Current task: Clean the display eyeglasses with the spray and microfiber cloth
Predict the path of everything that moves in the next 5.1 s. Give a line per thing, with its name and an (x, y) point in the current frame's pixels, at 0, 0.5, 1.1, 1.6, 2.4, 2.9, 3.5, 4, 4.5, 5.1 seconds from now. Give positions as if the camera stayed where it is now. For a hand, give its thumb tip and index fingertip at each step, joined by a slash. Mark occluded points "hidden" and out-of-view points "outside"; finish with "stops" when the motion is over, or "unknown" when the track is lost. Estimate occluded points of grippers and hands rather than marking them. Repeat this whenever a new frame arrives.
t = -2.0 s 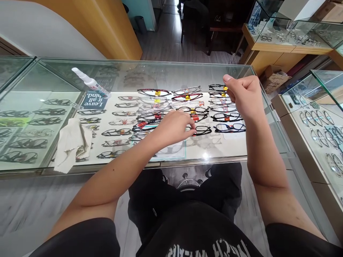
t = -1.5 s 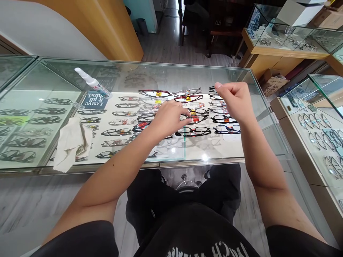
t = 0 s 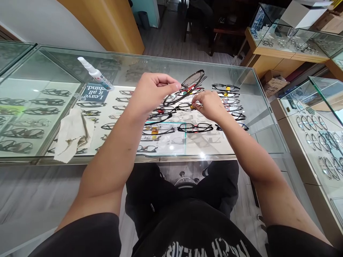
dark-framed eyeglasses with red tag: (185, 88) (198, 90) (187, 79) (173, 65) (189, 73) (199, 82) (209, 81) (210, 81) (215, 78) (206, 88)
small white spray bottle: (96, 74) (96, 74) (96, 74) (96, 74) (96, 74) (96, 74) (96, 74) (96, 74) (92, 53) (161, 83)
left hand: (181, 88)/(179, 89) (194, 95)/(191, 95) (187, 80)/(182, 88) (178, 73)/(171, 77) (192, 85)/(185, 86) (201, 98)/(193, 95) (179, 80)/(180, 79) (98, 63)/(89, 63) (116, 59)/(107, 58) (139, 47)/(169, 101)
right hand: (195, 105)/(193, 105) (196, 99)/(207, 106) (203, 92)/(210, 99) (196, 99)/(194, 102) (204, 98)/(214, 62) (193, 108)/(191, 87) (199, 99)/(195, 96) (203, 95)/(197, 88) (212, 89)/(202, 87) (205, 98)/(191, 101)

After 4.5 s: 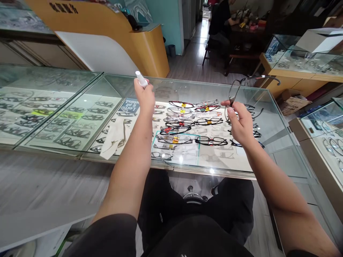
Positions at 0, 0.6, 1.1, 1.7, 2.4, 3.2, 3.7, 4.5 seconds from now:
dark-framed eyeglasses with red tag: (232, 100) (225, 109) (216, 113) (226, 108) (225, 108) (219, 111) (226, 109) (229, 107)
small white spray bottle: (142, 81) (193, 105) (200, 110) (201, 113) (196, 110) (183, 94) (167, 89) (147, 81)
left hand: (155, 83)/(149, 83) (182, 83)/(194, 117) (205, 102)/(199, 119) (208, 106)/(198, 121) (204, 103)/(197, 117) (184, 87)/(186, 101) unknown
right hand: (229, 109)/(220, 106) (224, 117)/(211, 118) (216, 121)/(203, 123) (226, 112)/(213, 111) (225, 112)/(213, 112) (220, 119)/(207, 120) (227, 112)/(215, 113) (229, 110)/(217, 112)

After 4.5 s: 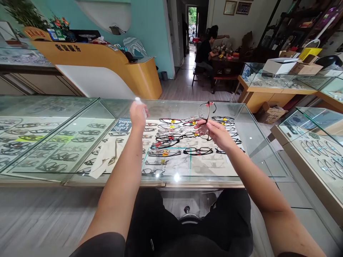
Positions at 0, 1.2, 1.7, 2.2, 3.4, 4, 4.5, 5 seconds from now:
dark-framed eyeglasses with red tag: (206, 121) (208, 118) (210, 118) (209, 119) (211, 152) (208, 168) (189, 182) (191, 172)
small white spray bottle: (139, 105) (147, 105) (134, 114) (137, 117) stops
off-white microfiber cloth: (107, 156) (107, 156) (107, 156) (107, 156) (95, 152) (86, 163) (155, 189) (179, 171)
left hand: (144, 102)/(147, 108) (154, 105)/(153, 110) (142, 117)/(138, 115) (130, 120)/(124, 113) (94, 128)/(87, 141) (85, 138)/(87, 145) (157, 170)/(157, 163) (183, 163)/(179, 167)
right hand: (206, 123)/(198, 125) (208, 120)/(200, 121) (211, 121)/(203, 120) (209, 121)/(202, 120) (214, 156)/(204, 158) (212, 175)/(199, 177) (192, 191)/(179, 196) (191, 174)/(182, 177)

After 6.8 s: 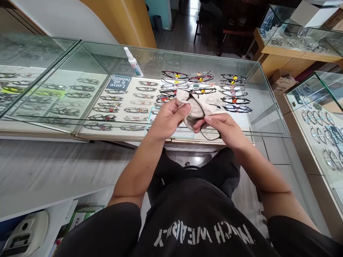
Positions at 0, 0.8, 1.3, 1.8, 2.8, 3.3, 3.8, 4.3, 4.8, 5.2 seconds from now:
dark-framed eyeglasses with red tag: (203, 118) (207, 71) (205, 67) (207, 68) (202, 70) (202, 69) (200, 70) (204, 55) (191, 78) (199, 51)
off-white microfiber cloth: (195, 109) (203, 68) (200, 62) (199, 60) (197, 60) (199, 57) (200, 57) (192, 74) (197, 94) (197, 78)
left hand: (195, 106)/(192, 110) (199, 38)/(195, 53) (200, 45)/(195, 57) (202, 51)/(199, 56) (200, 44)/(196, 64) (203, 44)/(200, 62) (204, 44)/(201, 60) (191, 45)/(194, 66) (193, 49)/(198, 63) (201, 58)/(205, 65)
right hand: (202, 116)/(193, 128) (218, 61)/(219, 61) (223, 51)/(222, 63) (209, 66)/(204, 77) (204, 69)/(197, 80) (202, 67)/(195, 80) (201, 69)/(195, 80) (214, 68)/(212, 71) (213, 74)/(205, 80) (205, 51)/(204, 56)

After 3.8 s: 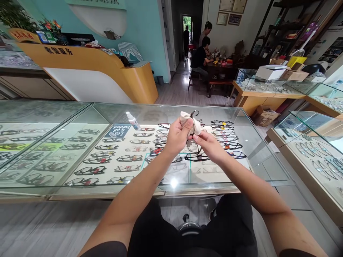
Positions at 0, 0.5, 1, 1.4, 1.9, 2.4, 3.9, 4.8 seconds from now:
dark-framed eyeglasses with red tag: (192, 133) (195, 122) (185, 140) (190, 119) (194, 124) (195, 122) (190, 117) (211, 95)
off-white microfiber cloth: (191, 124) (185, 135) (191, 156) (191, 139) (195, 143) (194, 142) (188, 136) (192, 134)
left hand: (193, 119)/(192, 124) (183, 118)/(187, 127) (184, 125)/(190, 127) (192, 128)/(196, 126) (202, 133)/(200, 126) (200, 129)/(200, 125) (193, 122)/(192, 126) unknown
right hand: (193, 135)/(189, 139) (204, 134)/(203, 134) (204, 136)/(198, 139) (195, 119)/(195, 119) (195, 123)/(195, 125) (197, 121)/(194, 122) (199, 120)/(196, 122) (211, 115)/(207, 115)

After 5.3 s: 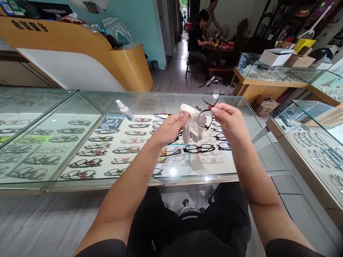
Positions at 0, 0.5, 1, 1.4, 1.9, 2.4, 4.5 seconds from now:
dark-framed eyeglasses with red tag: (209, 106) (201, 111) (199, 112) (197, 113) (198, 110) (201, 110) (186, 99)
off-white microfiber cloth: (193, 124) (188, 133) (191, 131) (191, 129) (194, 129) (198, 130) (180, 125)
left hand: (189, 113)/(188, 126) (190, 118)/(189, 133) (193, 123)/(192, 133) (196, 115)/(194, 124) (201, 122)/(200, 117) (202, 130)/(202, 122) (183, 104)/(181, 116)
right hand: (211, 109)/(212, 110) (202, 114)/(203, 114) (199, 114)/(199, 115) (196, 118)/(197, 117) (199, 114)/(196, 114) (202, 111)/(199, 116) (189, 126)/(193, 134)

